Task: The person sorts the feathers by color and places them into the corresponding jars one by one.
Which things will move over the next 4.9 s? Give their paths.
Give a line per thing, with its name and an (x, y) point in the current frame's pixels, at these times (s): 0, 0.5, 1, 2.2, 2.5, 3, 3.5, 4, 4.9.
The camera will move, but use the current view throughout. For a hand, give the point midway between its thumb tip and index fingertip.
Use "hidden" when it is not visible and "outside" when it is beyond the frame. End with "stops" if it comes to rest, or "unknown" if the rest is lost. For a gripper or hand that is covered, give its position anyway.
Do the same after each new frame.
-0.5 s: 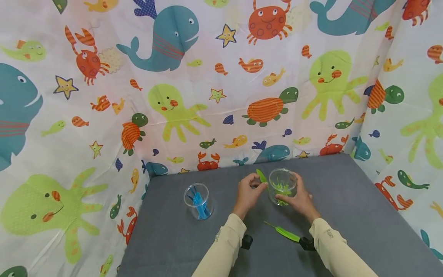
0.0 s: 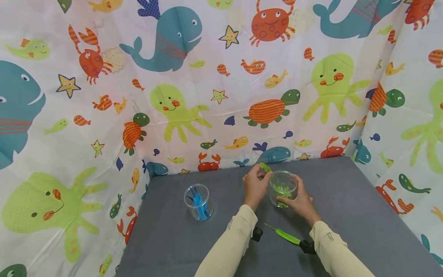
green feather: (286, 235) (286, 235) (286, 235) (288, 237) (288, 237) (288, 238) (283, 232) (275, 225) (267, 209)
left hand: (271, 171) (276, 171) (276, 172) (288, 233) (288, 235) (287, 236) (283, 233) (277, 225) (273, 209)

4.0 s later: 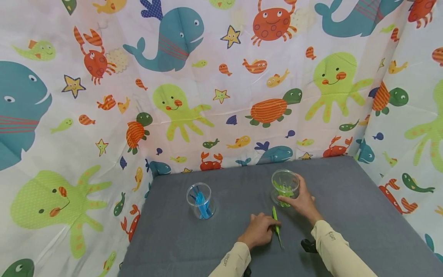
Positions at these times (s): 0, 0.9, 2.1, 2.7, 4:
green feather: (276, 223) (268, 207) (267, 175) (279, 171) hidden
left hand: (279, 224) (275, 208) (272, 178) (283, 172) (200, 191)
right hand: (288, 184) (288, 184) (288, 185) (287, 185) (282, 192)

